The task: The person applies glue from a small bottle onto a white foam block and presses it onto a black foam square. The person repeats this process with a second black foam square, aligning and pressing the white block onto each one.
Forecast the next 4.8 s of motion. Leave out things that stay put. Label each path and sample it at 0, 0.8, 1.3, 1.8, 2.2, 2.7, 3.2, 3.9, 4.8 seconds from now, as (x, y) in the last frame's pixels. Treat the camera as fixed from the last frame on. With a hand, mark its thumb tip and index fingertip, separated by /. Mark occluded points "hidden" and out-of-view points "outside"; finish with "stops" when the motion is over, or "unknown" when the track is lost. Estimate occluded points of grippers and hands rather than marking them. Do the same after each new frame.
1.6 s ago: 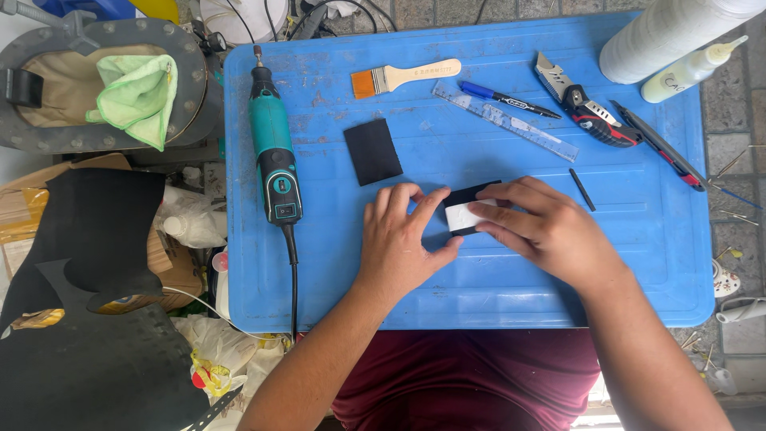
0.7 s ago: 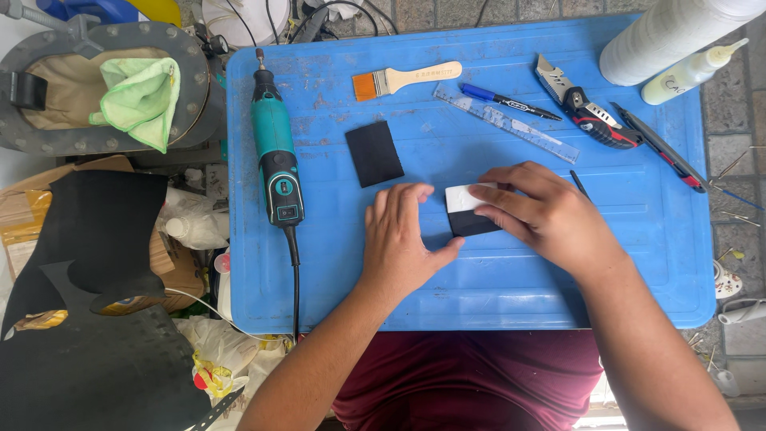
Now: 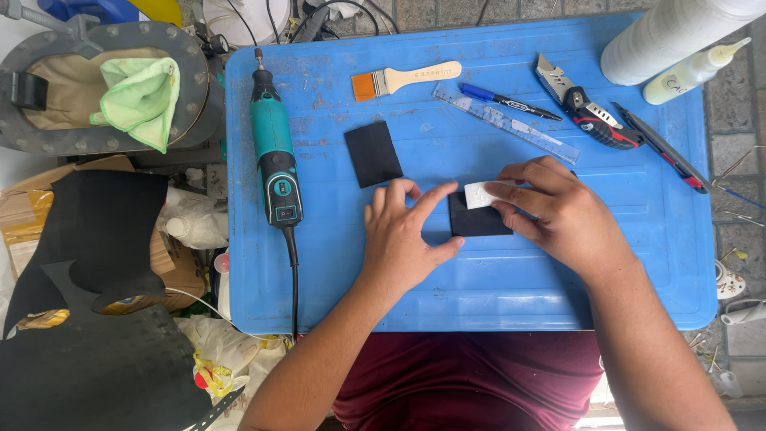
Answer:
white foam block: (488, 194) (554, 184) (539, 192) (512, 181) (539, 185) stops
black foam square: (480, 213) (446, 166) (443, 147) stops
small glue bottle: (687, 74) (687, 74) (687, 74) (687, 74) (706, 106) (618, 161) (626, 159) (626, 158) (674, 113)
left hand: (460, 245)/(452, 188) (439, 202)/(418, 156) (531, 203)/(534, 216) (504, 180)/(506, 181) (525, 185)/(516, 179) (530, 185)/(523, 186) stops
right hand: (498, 215)/(488, 189) (556, 201)/(576, 179) (527, 212)/(565, 218) (666, 101)/(732, 70) (666, 124)/(711, 100) (633, 168)/(631, 138) (646, 162)/(636, 138) (644, 162)/(637, 138) (653, 132)/(688, 103)

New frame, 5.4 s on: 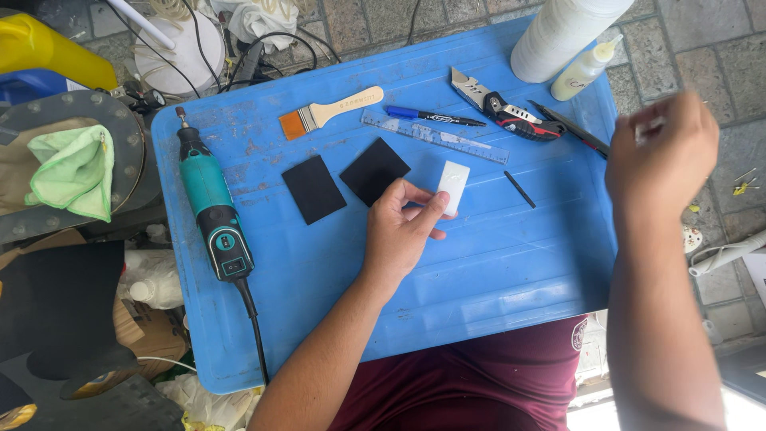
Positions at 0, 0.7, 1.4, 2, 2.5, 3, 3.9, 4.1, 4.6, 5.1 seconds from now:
white foam block: (451, 188) (461, 180) (540, 184) (482, 215) (468, 209) (480, 208) (495, 219) (474, 223) (500, 216) (514, 220)
black foam square: (314, 189) (314, 189) (347, 223) (478, 227) stops
left hand: (445, 194)/(434, 203) (462, 208)/(441, 208) (361, 252)/(333, 228) (462, 262)/(441, 202) (464, 265)/(445, 243) (462, 255)/(460, 239) (462, 260)/(442, 203) (463, 257)/(449, 202) (462, 253)/(449, 203) (460, 261)/(447, 203)
right hand: (608, 131)/(631, 125) (461, 206)/(488, 192) (550, 206)/(564, 187) (508, 232)/(500, 212) (492, 225)/(480, 206) (505, 228)/(489, 205) (524, 239)/(512, 217) (498, 241)/(485, 220) (522, 237)/(509, 213) (538, 241)/(529, 220)

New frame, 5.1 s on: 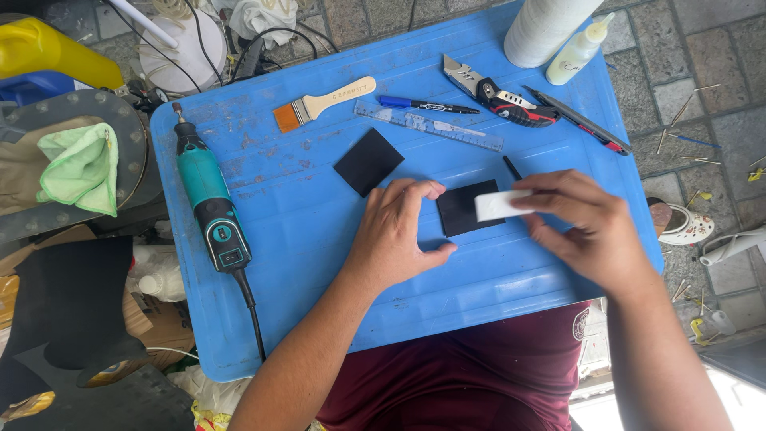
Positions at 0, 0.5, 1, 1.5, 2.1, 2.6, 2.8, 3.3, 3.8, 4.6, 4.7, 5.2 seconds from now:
white foam block: (503, 205) (465, 224) (498, 212) (524, 202) (514, 208) (465, 216) (466, 218) (471, 216) (516, 204) (472, 201) (491, 195) (475, 191)
left hand: (452, 248)/(436, 189) (420, 236)/(434, 191) (460, 246)/(440, 191) (461, 238)/(444, 190) (454, 238)/(442, 189) (453, 244)/(444, 189) (454, 242)/(445, 187) (457, 246)/(446, 187) (456, 237)/(444, 190) (453, 241)/(441, 184) (454, 241)/(442, 186) (465, 246)/(428, 172)
right hand: (527, 225)/(517, 204) (487, 242)/(475, 221) (518, 232)/(506, 210) (545, 222)/(535, 198) (537, 230)/(525, 206) (489, 232)/(475, 213) (490, 236)/(477, 215) (491, 234)/(481, 213) (537, 226)/(528, 203) (496, 222)/(482, 199) (513, 217)/(501, 194) (501, 211)/(491, 190)

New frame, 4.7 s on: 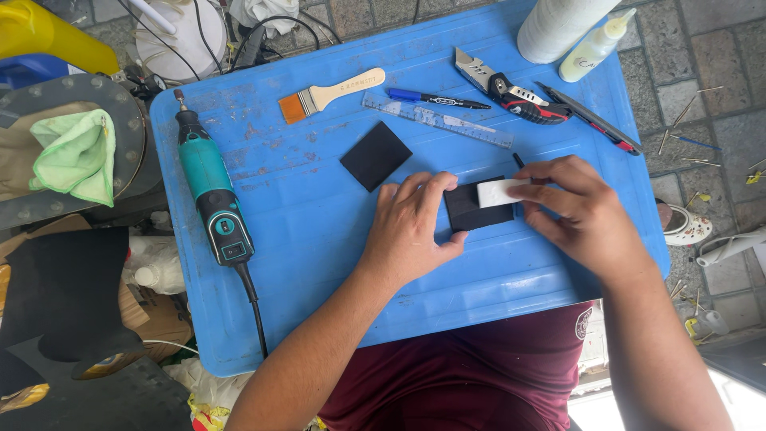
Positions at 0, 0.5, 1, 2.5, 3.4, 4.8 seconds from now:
white foam block: (503, 192) (487, 187) (474, 187) (540, 179) (453, 213) (507, 193)
black foam square: (376, 156) (376, 156) (376, 156) (374, 161) (460, 197) (462, 197)
black foam square: (478, 205) (479, 208) (479, 210) (291, 137) stops
left hand: (462, 238)/(452, 181) (473, 243)/(439, 166) (471, 243)/(435, 156) (380, 195)/(340, 141) (424, 242)/(439, 159) (444, 231)/(437, 155)
right hand: (524, 214)/(513, 191) (513, 208)/(503, 186) (495, 207)/(486, 186) (550, 200)/(559, 185) (475, 229)/(465, 210) (530, 219)/(521, 195)

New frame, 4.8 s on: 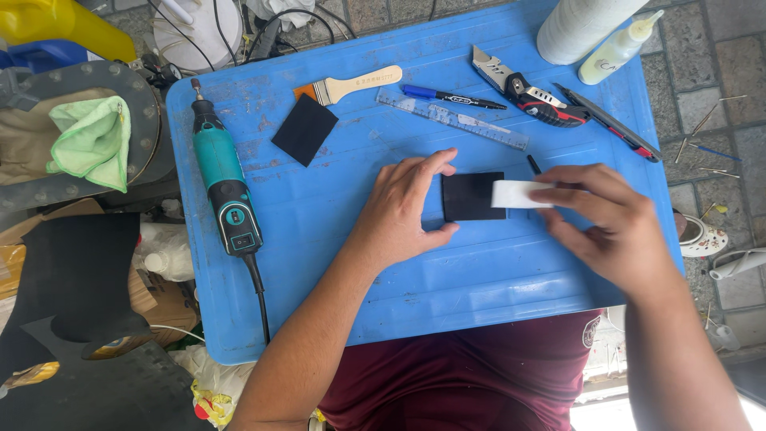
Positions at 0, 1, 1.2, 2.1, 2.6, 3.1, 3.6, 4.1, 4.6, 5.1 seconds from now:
white foam block: (521, 194) (530, 178) (476, 178) (490, 183) (514, 175) (465, 193) (499, 189) (472, 206) (485, 206) (536, 202)
left hand: (455, 230)/(452, 152) (460, 230)/(445, 146) (466, 232)/(436, 136) (463, 230)/(434, 132) (464, 229)/(441, 135) stops
right hand: (543, 221)/(535, 196) (550, 200)/(543, 176) (501, 203)/(491, 179) (509, 205)/(503, 184) (536, 200)/(530, 177) (492, 221)/(478, 196) (525, 218)/(516, 192) (496, 232)/(483, 209) (503, 230)/(490, 206) (552, 225)/(544, 200)

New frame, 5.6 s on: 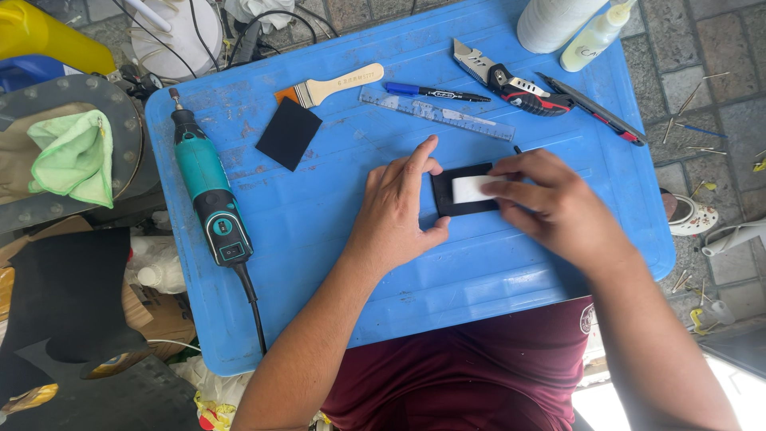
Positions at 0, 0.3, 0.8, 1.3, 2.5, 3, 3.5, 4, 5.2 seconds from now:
white foam block: (479, 189) (521, 186) (454, 180) (470, 180) (546, 175) (542, 169) (443, 196) (434, 198) (512, 182)
black foam square: (464, 190) (464, 190) (461, 194) (463, 196) (396, 47) stops
black foam square: (288, 133) (288, 133) (288, 133) (288, 133) (288, 133) (364, 172) (431, 193) (433, 186) (439, 185)
left hand: (448, 224)/(431, 137) (447, 223)/(430, 137) (444, 226)/(416, 134) (446, 225)/(408, 129) (326, 93)/(280, 51) (373, 192)/(341, 132) (420, 226)/(415, 143) (435, 217)/(437, 137) (423, 218)/(431, 139)
right hand: (504, 212)/(488, 189) (541, 214)/(531, 188) (483, 202)/(468, 182) (492, 204)/(480, 181) (558, 190)/(568, 173) (549, 186)/(560, 169) (468, 215)/(455, 195) (454, 221)/(437, 200) (527, 204)/(516, 180)

